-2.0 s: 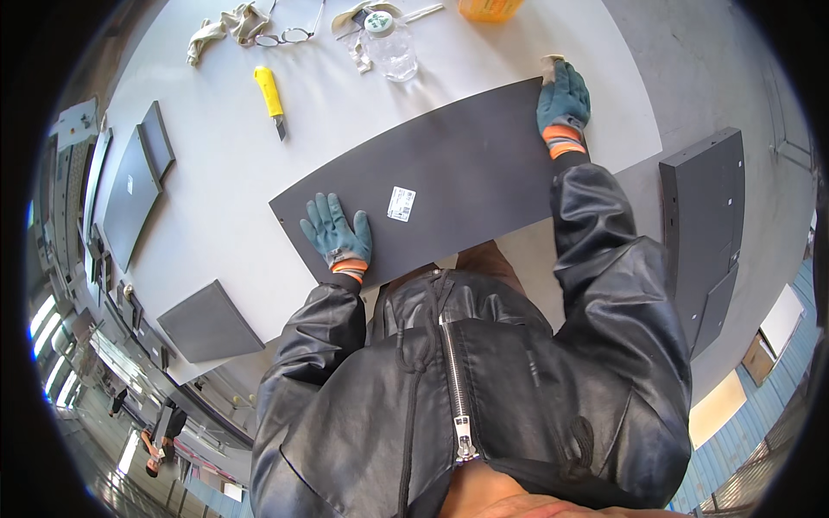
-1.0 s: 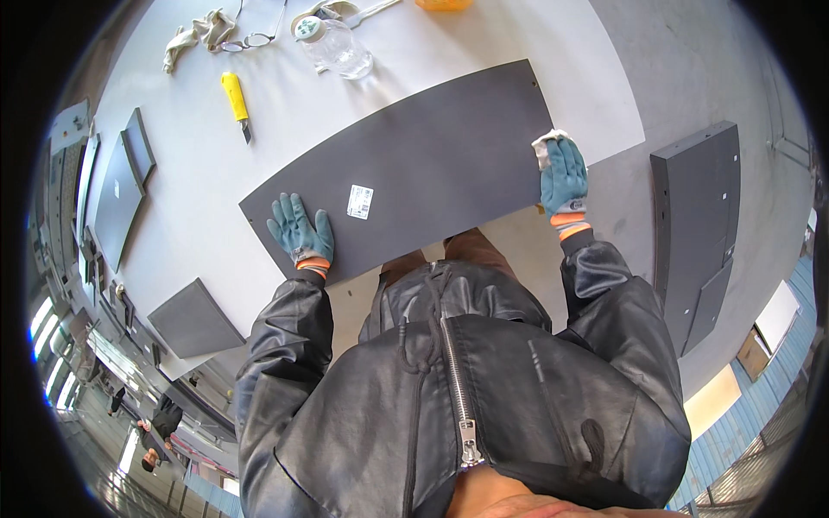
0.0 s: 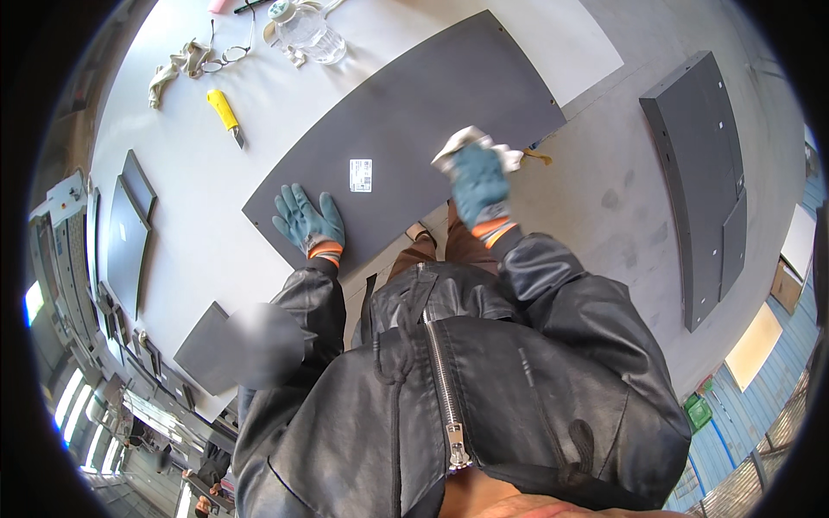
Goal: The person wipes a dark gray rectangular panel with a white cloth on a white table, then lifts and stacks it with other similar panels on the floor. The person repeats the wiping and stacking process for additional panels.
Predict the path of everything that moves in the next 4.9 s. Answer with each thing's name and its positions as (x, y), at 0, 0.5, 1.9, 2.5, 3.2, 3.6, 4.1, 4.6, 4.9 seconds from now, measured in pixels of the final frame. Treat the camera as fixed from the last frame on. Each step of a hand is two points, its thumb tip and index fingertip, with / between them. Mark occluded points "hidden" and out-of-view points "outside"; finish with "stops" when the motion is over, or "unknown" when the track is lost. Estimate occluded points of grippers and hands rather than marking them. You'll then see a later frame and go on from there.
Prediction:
white cloth: (466, 145) (486, 114) (322, 143) (256, 202) (268, 231) (305, 217) (311, 259) (408, 156) (311, 261)
left hand: (326, 197)/(294, 186) (329, 190)/(297, 180) (338, 198)/(309, 189) (382, 240)/(365, 222) (393, 248)/(369, 233) (272, 230)/(260, 223) (296, 179)/(261, 163) (299, 177)/(264, 160) (302, 177)/(266, 157)
right hand: (460, 171)/(461, 158) (474, 128)/(483, 116) (321, 140)/(314, 131) (266, 207)/(250, 192) (288, 245)/(265, 247) (309, 258)/(293, 255) (333, 275)/(309, 273) (412, 181)/(406, 160) (320, 291)/(299, 284)

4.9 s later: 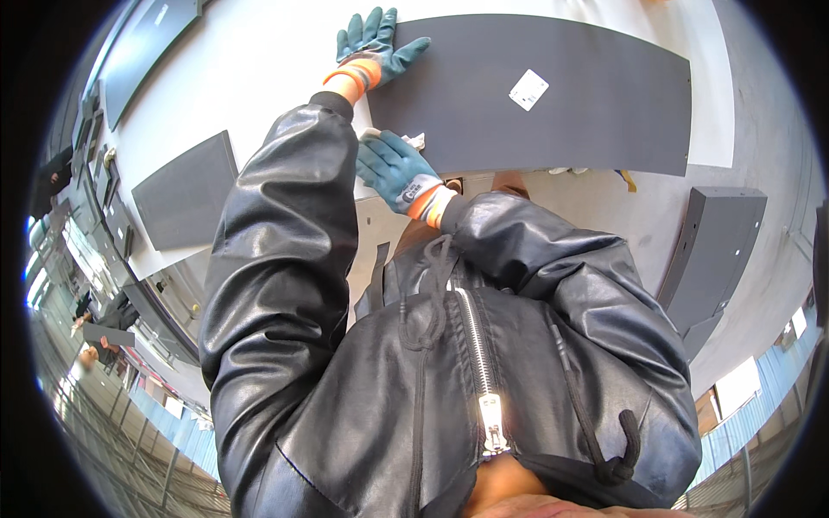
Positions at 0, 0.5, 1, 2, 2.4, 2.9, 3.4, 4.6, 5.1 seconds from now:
dark gray rectangular panel: (536, 96) (536, 96) (536, 96) (536, 96) (536, 96) (536, 96) (536, 96) (545, 96) (541, 61)
white cloth: (389, 140) (655, 129) (403, 115) (416, 149) (678, 141) (572, 116) (688, 168) (698, 158) (712, 67)
right hand: (378, 179)/(357, 158) (635, 135)/(645, 121) (402, 147)/(380, 124) (428, 176)/(411, 157) (666, 147)/(681, 139) (572, 137)/(573, 121) (701, 176)/(696, 168) (697, 159)/(688, 144) (717, 76)/(709, 61)

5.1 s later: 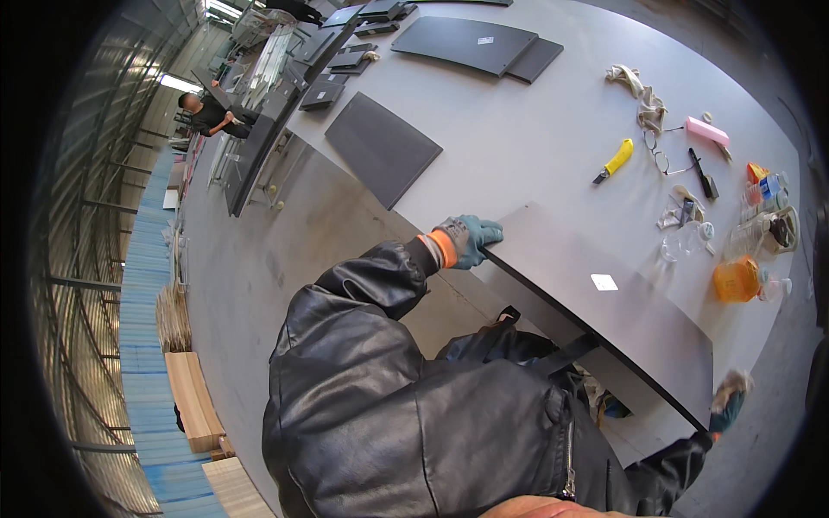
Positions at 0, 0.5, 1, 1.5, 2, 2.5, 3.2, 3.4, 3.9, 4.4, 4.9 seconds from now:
dark gray rectangular panel: (615, 295) (628, 302) (624, 301) (605, 335) (613, 338) stops
white cloth: (733, 385) (748, 363) (747, 357) (734, 374) (704, 351) (625, 288) (630, 292) (705, 346) (658, 427) (636, 382) (623, 372)
left hand: (480, 254)/(499, 237) (498, 220)/(500, 207) (540, 180)/(540, 164) (552, 212)/(540, 204) (556, 267)/(552, 232) unknown
right hand: (731, 393)/(736, 379) (755, 371)/(754, 356) (753, 363)/(749, 354) (739, 376)/(740, 373) (694, 352)/(710, 349) (618, 299)/(625, 288) (622, 303)/(625, 293) (700, 352)/(705, 342) (645, 428)/(661, 424) (620, 388)/(632, 385) (612, 377)/(624, 374)

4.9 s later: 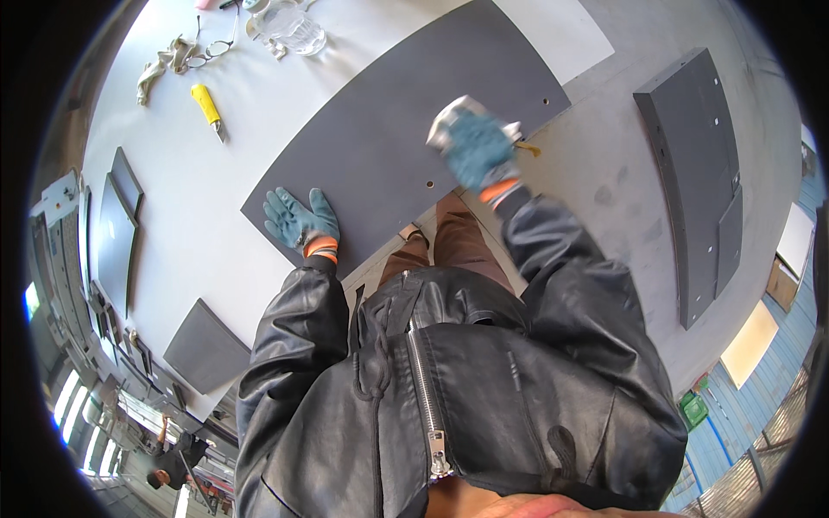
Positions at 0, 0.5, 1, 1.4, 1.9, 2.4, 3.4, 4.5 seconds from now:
white cloth: (453, 119) (557, 84) (568, 93) (563, 93) (434, 116) (355, 181) (483, 120) (348, 255)
right hand: (456, 134)/(456, 118) (549, 95)/(562, 82) (558, 101)/(569, 97) (549, 100)/(559, 93) (449, 116)/(444, 103) (345, 204)/(334, 193) (465, 140)/(462, 122) (342, 289)/(332, 276)

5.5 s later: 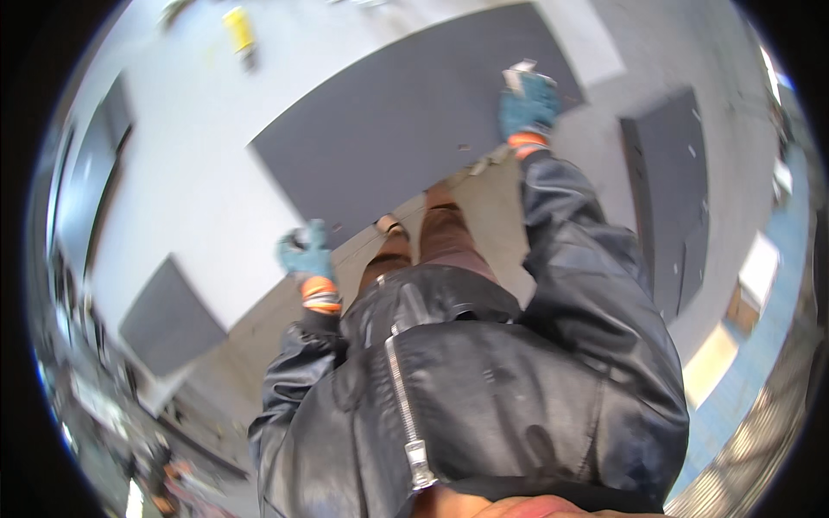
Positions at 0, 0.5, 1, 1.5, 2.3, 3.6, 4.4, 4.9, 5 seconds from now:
dark gray rectangular panel: (421, 110) (433, 109) (422, 108) (423, 105) (422, 111) (428, 102) (430, 91) (449, 95) (430, 102)
white cloth: (521, 75) (371, 102) (294, 214) (296, 212) (356, 50) (496, 25) (316, 212) (305, 164) (328, 197)
left hand: (320, 219)/(305, 228) (348, 226)/(361, 226) (352, 232)/(355, 224) (370, 237)/(367, 228) (348, 230)/(353, 225) (329, 228)/(347, 221) (363, 228)/(365, 220) (331, 221)/(352, 200) (314, 232)/(351, 196)
right hand: (509, 90)/(509, 78) (376, 131)/(369, 106) (320, 227)/(294, 229) (318, 225)/(293, 228) (354, 79)/(354, 59) (487, 38)/(493, 23) (342, 232)/(314, 232) (327, 190)/(299, 181) (353, 220)/(325, 210)

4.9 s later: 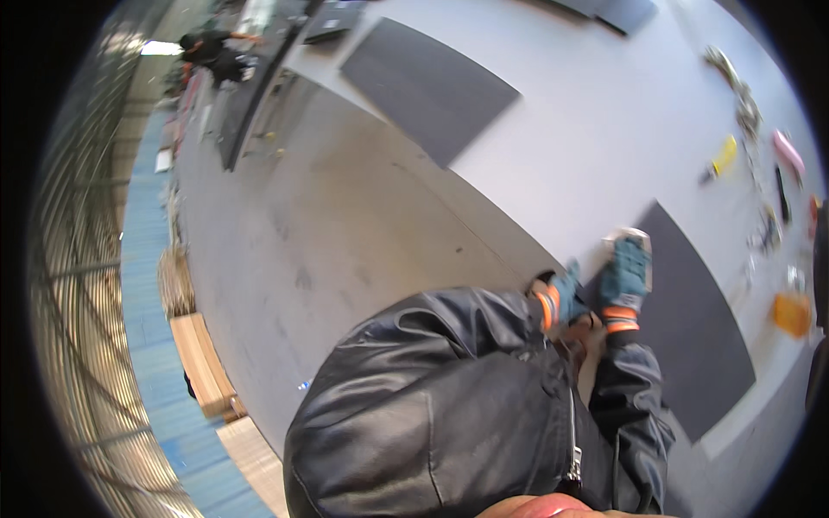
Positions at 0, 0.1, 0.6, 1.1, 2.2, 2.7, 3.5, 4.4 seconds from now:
dark gray rectangular panel: (680, 330) (674, 318) (672, 324) (671, 324) (681, 318) (682, 313) (681, 315) (685, 308)
white cloth: (628, 240) (601, 264) (664, 334) (739, 417) (626, 234) (587, 268) (628, 237) (634, 228)
left hand: (573, 266)/(587, 276) (564, 254)/(593, 276) (570, 272)/(572, 276) (567, 272)/(567, 279) (572, 290)/(574, 291) (577, 295)/(581, 291) stops
right hand: (608, 263)/(614, 237) (584, 290)/(590, 264) (651, 356)/(666, 340) (737, 421)/(743, 416) (615, 260)/(616, 237) (582, 291)/(579, 271) (624, 257)/(627, 239) (630, 229)/(637, 228)

